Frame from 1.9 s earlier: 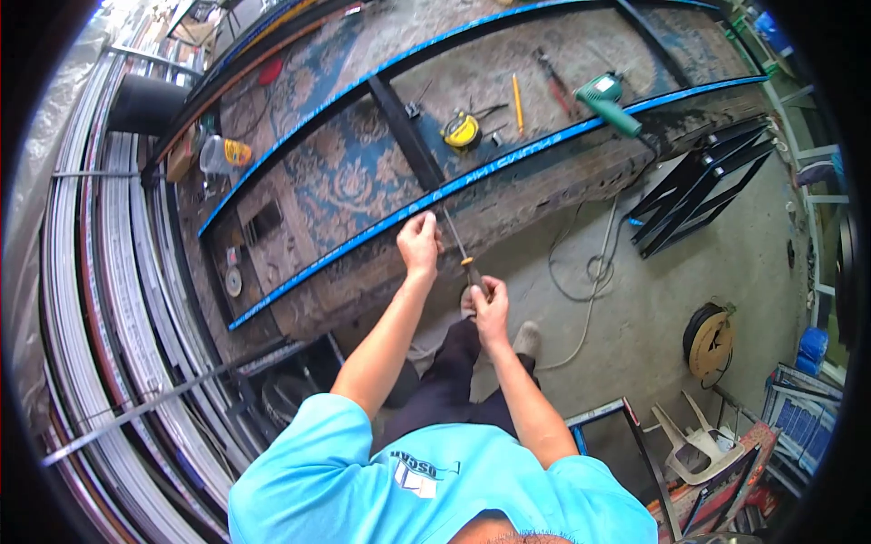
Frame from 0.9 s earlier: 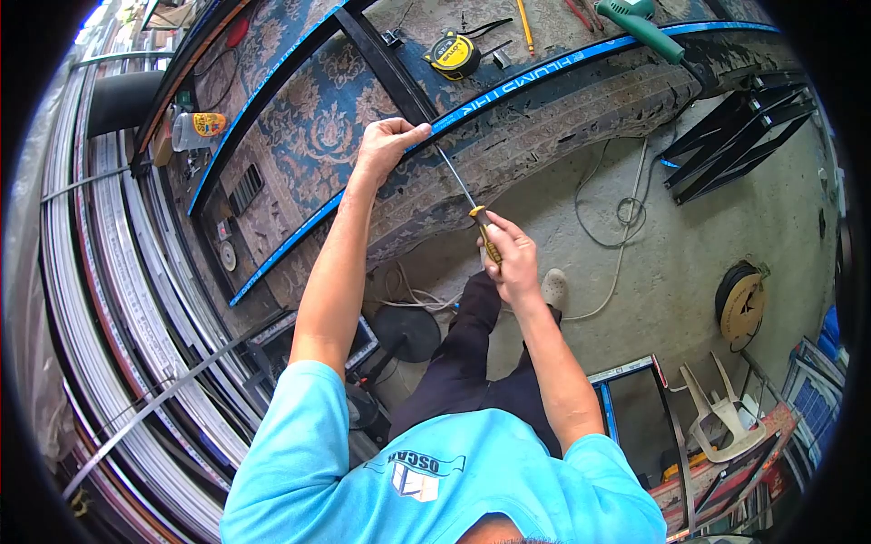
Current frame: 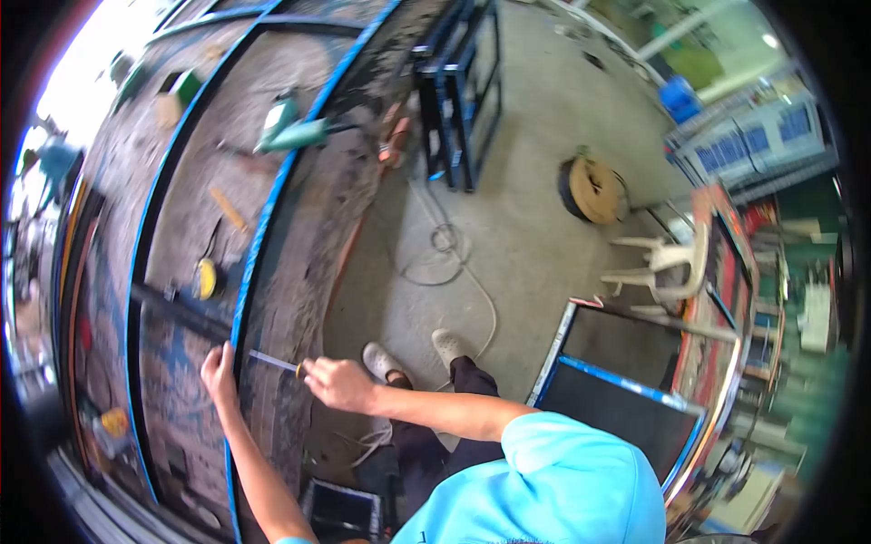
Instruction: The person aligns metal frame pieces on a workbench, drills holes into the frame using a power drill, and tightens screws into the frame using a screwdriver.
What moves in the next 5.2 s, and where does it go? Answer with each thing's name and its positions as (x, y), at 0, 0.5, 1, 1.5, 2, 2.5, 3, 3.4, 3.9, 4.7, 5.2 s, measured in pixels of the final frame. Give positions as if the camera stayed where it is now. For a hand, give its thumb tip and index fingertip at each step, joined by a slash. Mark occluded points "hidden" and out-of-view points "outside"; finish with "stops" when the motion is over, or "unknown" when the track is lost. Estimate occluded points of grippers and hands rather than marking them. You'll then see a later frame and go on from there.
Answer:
left hand: (227, 343)/(230, 357) (225, 345)/(231, 350) (226, 345)/(231, 349) (225, 344)/(231, 351) (227, 345)/(232, 350) (195, 330)/(201, 337) (192, 318)/(188, 318) (191, 320)/(185, 318) (183, 289)/(169, 292) (189, 321)/(185, 306) (185, 318)/(184, 308)
right hand: (310, 378)/(312, 371) (310, 373)/(305, 361) (312, 381)/(306, 363) (312, 381)/(313, 364) (307, 372)/(304, 377) (317, 382)/(302, 364) (318, 372)/(306, 375) (323, 365)/(308, 366) (319, 371)/(310, 367) (309, 394)/(290, 376) (315, 388)/(302, 369)

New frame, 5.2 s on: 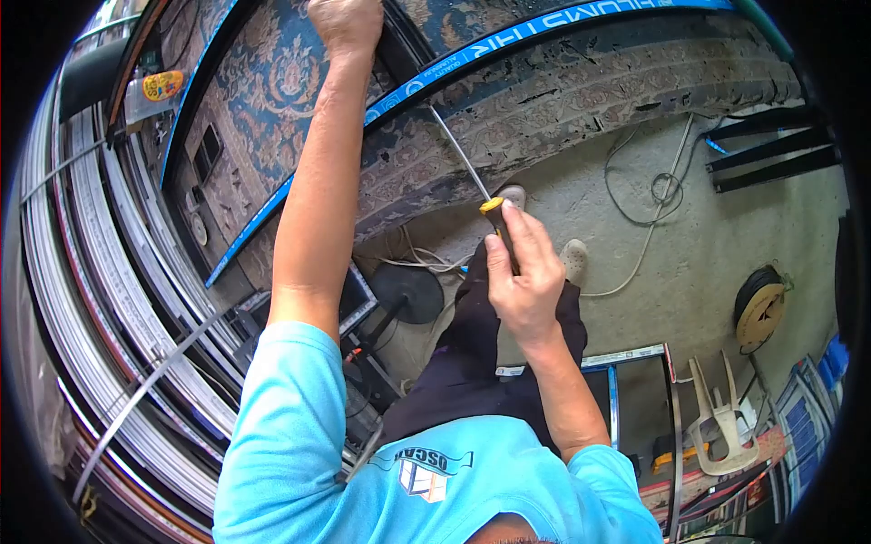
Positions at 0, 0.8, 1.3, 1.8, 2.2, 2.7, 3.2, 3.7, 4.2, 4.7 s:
screwdriver with yellow and black handle: (491, 205) (471, 213) (467, 217) (481, 206) (481, 207) (482, 206) (479, 202) (476, 201) stops
right hand: (494, 237)/(509, 201) (489, 245)/(478, 214) (495, 234)/(465, 218) (499, 227)/(478, 210) (485, 238)/(498, 194) (481, 240)/(494, 193) (490, 241)/(499, 199) (482, 243)/(489, 205) (478, 244)/(481, 203) (498, 213)/(459, 193)

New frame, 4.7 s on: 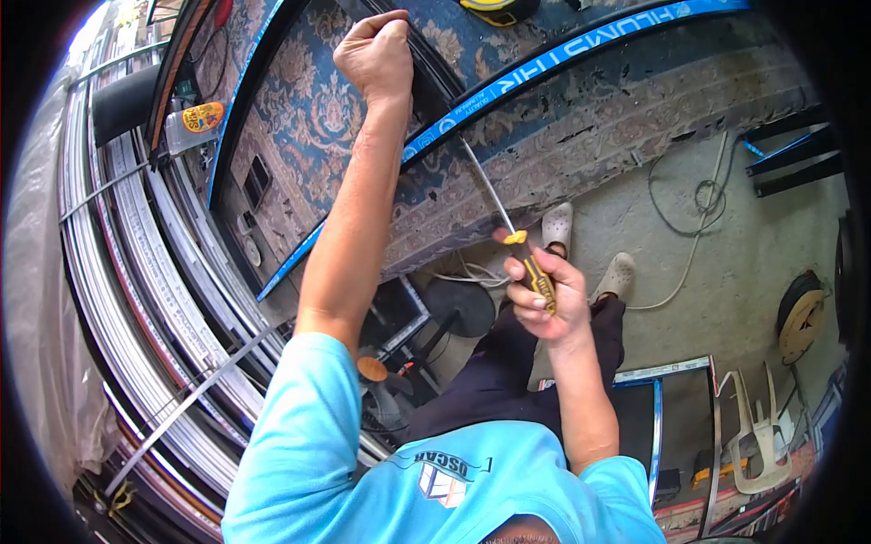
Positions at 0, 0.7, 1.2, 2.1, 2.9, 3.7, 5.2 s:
left hand: (397, 21)/(403, 11) (394, 20)/(400, 11) (396, 22)/(404, 12) (397, 21)/(404, 11) outside stops
right hand: (541, 250)/(504, 230) (535, 262)/(516, 229) (548, 245)/(516, 229) (512, 263)/(526, 220) (514, 284)/(527, 238) (511, 261)/(514, 227) (540, 266)/(526, 233)

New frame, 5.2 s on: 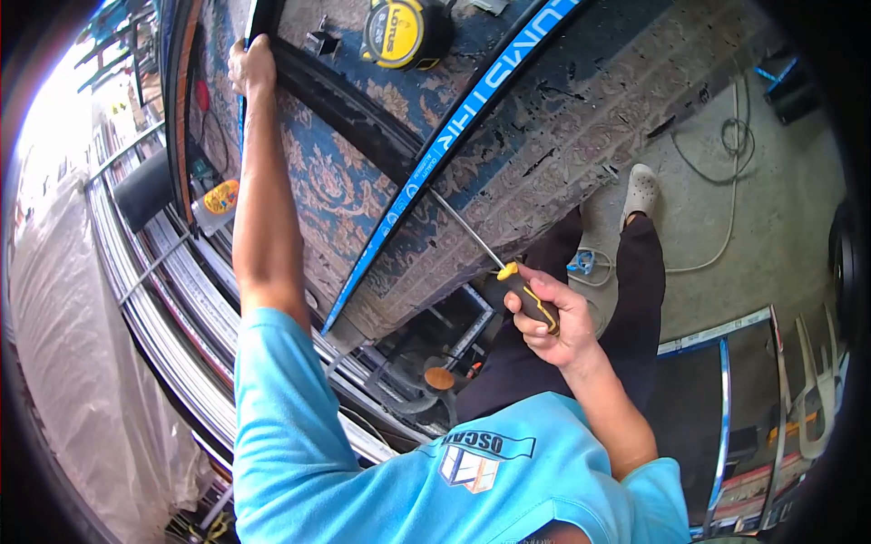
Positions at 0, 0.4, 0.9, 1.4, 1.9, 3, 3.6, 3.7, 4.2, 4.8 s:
right hand: (536, 296)/(521, 262) (520, 300)/(516, 263) (524, 304)/(528, 264) (540, 300)/(534, 268) (545, 271)/(510, 266) (538, 316)/(536, 271) (539, 273)/(510, 268) (533, 289)/(512, 275) (522, 302)/(517, 263) (529, 296)/(517, 261)

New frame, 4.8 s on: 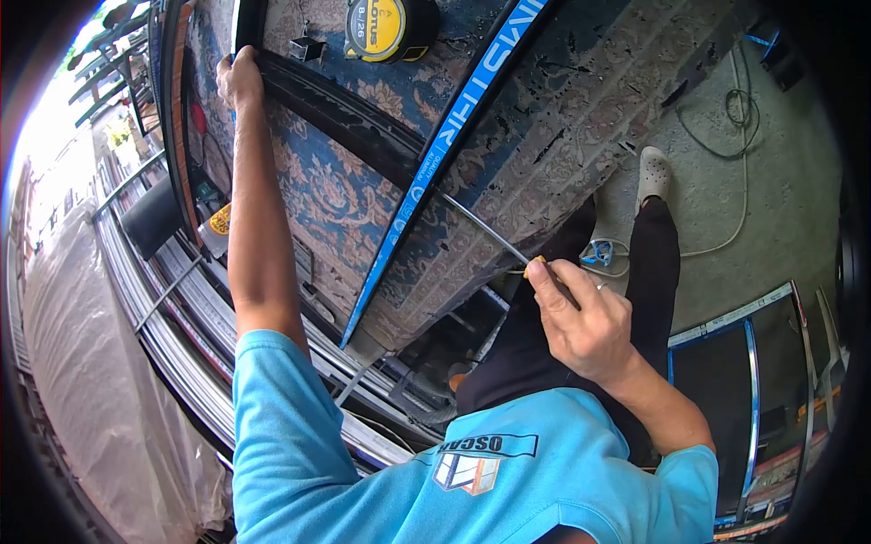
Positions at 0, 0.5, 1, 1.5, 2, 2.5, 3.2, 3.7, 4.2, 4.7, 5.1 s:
right hand: (552, 294)/(535, 258) (571, 289)/(550, 254) (546, 280)/(531, 251) (546, 297)/(542, 256) (543, 290)/(534, 251) (544, 319)/(544, 271) (545, 306)/(541, 281) (540, 306)/(533, 263) (558, 291)/(553, 253) (550, 285)/(524, 252) (545, 278)/(528, 256)

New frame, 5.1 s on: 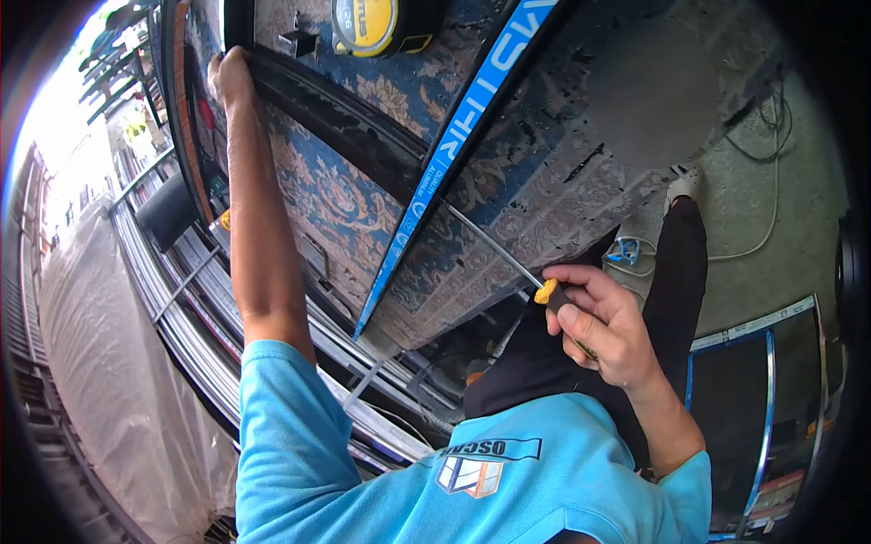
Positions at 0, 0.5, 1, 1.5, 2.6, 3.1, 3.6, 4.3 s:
screwdriver with yellow and black handle: (546, 291) (573, 318) (564, 305) (561, 315) (558, 300) (570, 300) (578, 300) (581, 286)
left hand: (241, 54)/(229, 51) (252, 58)/(248, 51) (254, 57)/(250, 57) (253, 58)/(246, 59) (248, 53)/(253, 55) (243, 59)/(246, 62) stops
right hand: (568, 312)/(551, 280) (590, 359)/(594, 321) (589, 329)/(567, 291) (572, 347)/(572, 300) (585, 307)/(560, 299) (578, 327)/(580, 284) (620, 334)/(608, 299) (606, 332)/(609, 282)

